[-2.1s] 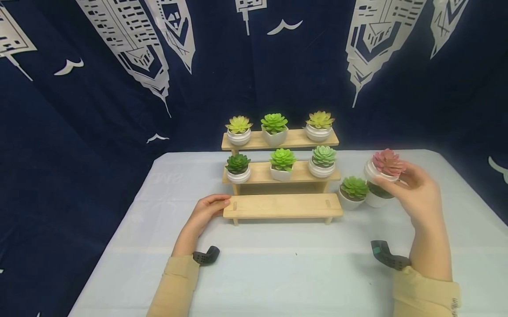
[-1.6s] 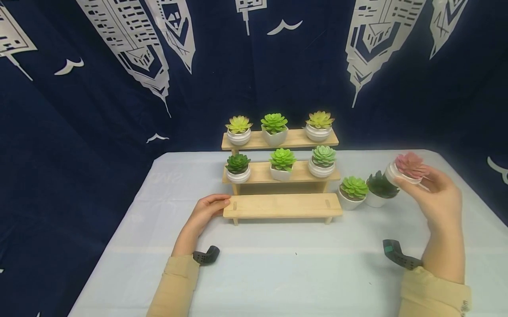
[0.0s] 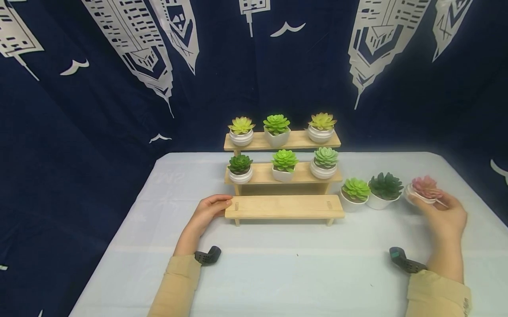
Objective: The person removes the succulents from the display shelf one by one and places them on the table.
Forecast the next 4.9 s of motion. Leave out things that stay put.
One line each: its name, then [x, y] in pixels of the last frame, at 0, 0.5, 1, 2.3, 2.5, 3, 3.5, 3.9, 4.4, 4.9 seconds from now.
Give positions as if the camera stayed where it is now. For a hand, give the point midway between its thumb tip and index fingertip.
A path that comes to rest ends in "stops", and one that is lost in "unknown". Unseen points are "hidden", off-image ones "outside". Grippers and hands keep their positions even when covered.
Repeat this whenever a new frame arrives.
pink succulent in round white pot: [424, 191] [412, 194] [410, 195] stops
right hand: [427, 194] [418, 197] [415, 198] [427, 178] [420, 173] [398, 162] [363, 163] [343, 165] [332, 166] [330, 166]

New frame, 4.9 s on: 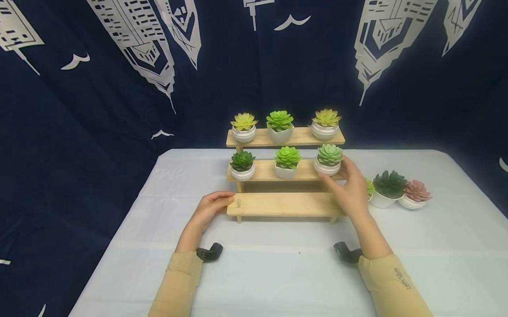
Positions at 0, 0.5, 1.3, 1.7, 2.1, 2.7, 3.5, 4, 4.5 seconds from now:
pale mint succulent in round white pot: [329, 160] [330, 160] [308, 173] [292, 185] [274, 204] [255, 229] [255, 235] stops
right hand: [334, 164] [336, 165] [315, 178] [300, 191] [282, 208] [263, 231] [263, 236] stops

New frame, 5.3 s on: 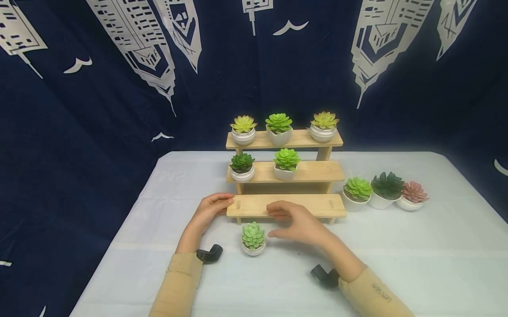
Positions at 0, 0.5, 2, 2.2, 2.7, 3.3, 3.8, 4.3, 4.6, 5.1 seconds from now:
bright green succulent in angular white pot: [287, 165] [287, 165] [287, 165] [287, 165] [287, 165] [288, 165] [293, 175] [299, 185] [294, 192] [289, 207]
right hand: [273, 221] [286, 203] [308, 179] [305, 174] [300, 166] [299, 167] [305, 178] [312, 189] [307, 194] [300, 209]

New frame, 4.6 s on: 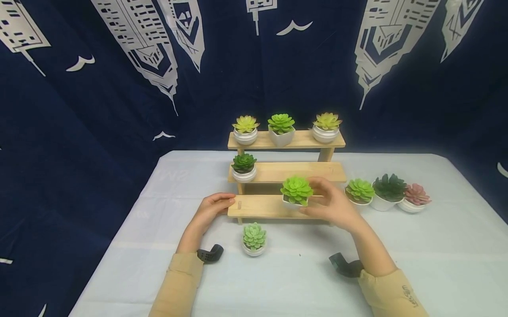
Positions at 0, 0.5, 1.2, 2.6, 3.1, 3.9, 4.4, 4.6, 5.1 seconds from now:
bright green succulent in angular white pot: [296, 193] [290, 208] [286, 229] [280, 239] stops
right hand: [309, 195] [302, 210] [297, 231] [292, 237] [294, 209] [271, 174] [259, 171] [255, 170] [253, 169]

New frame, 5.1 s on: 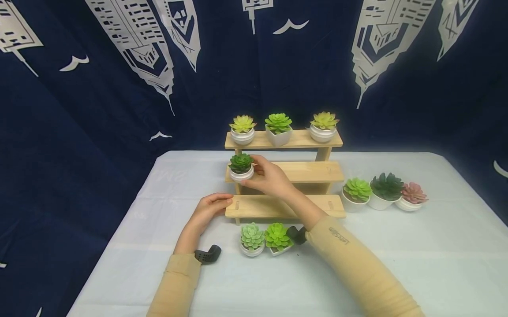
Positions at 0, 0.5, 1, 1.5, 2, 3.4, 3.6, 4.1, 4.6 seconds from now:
dark green succulent in ribbed white pot: [241, 167] [243, 168] [257, 166] [285, 169] [315, 181] [361, 211] [364, 214] [362, 218] [362, 220]
right hand: [250, 169] [251, 171] [265, 170] [292, 173] [321, 185] [370, 214] [371, 217] [370, 221] [368, 222]

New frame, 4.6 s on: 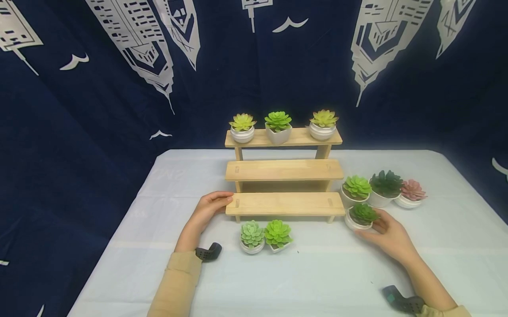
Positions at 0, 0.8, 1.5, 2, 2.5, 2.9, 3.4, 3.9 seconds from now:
yellow-green succulent in round white pot: [323, 124] [323, 124] [323, 124] [323, 124] [323, 125] [323, 125] [324, 128] [323, 137]
right hand: [367, 219] [373, 205] [360, 157] [344, 134] [333, 124] [331, 122] [332, 125] [331, 135]

